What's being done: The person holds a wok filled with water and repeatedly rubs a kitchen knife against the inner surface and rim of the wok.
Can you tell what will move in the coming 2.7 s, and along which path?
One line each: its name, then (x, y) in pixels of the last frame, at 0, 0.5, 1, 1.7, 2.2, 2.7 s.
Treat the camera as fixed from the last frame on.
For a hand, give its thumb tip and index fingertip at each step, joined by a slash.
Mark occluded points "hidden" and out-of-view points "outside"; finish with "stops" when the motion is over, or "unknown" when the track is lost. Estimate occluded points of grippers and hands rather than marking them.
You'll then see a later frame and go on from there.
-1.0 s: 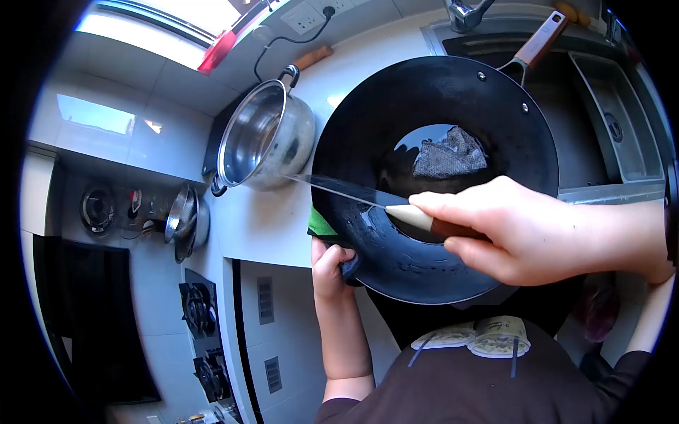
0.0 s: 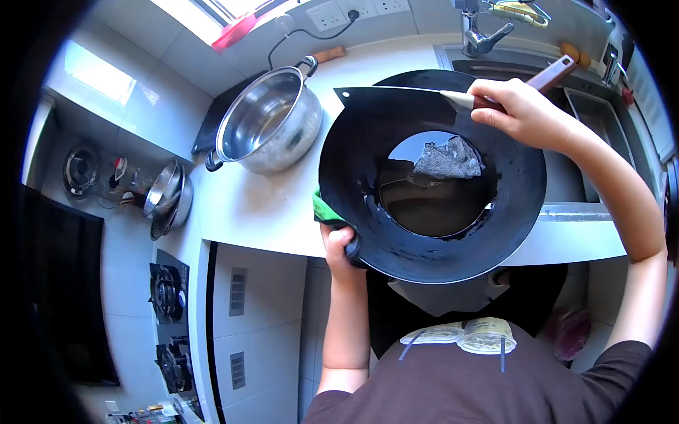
cleaver with wooden handle: (414, 104) (409, 91) (403, 85) (401, 76) (389, 90) (383, 109)
right hand: (472, 113)/(478, 106) (466, 85)/(466, 77) (455, 79)/(457, 70) (452, 66)/(454, 58) (440, 78)/(442, 69) (439, 96)/(439, 85)

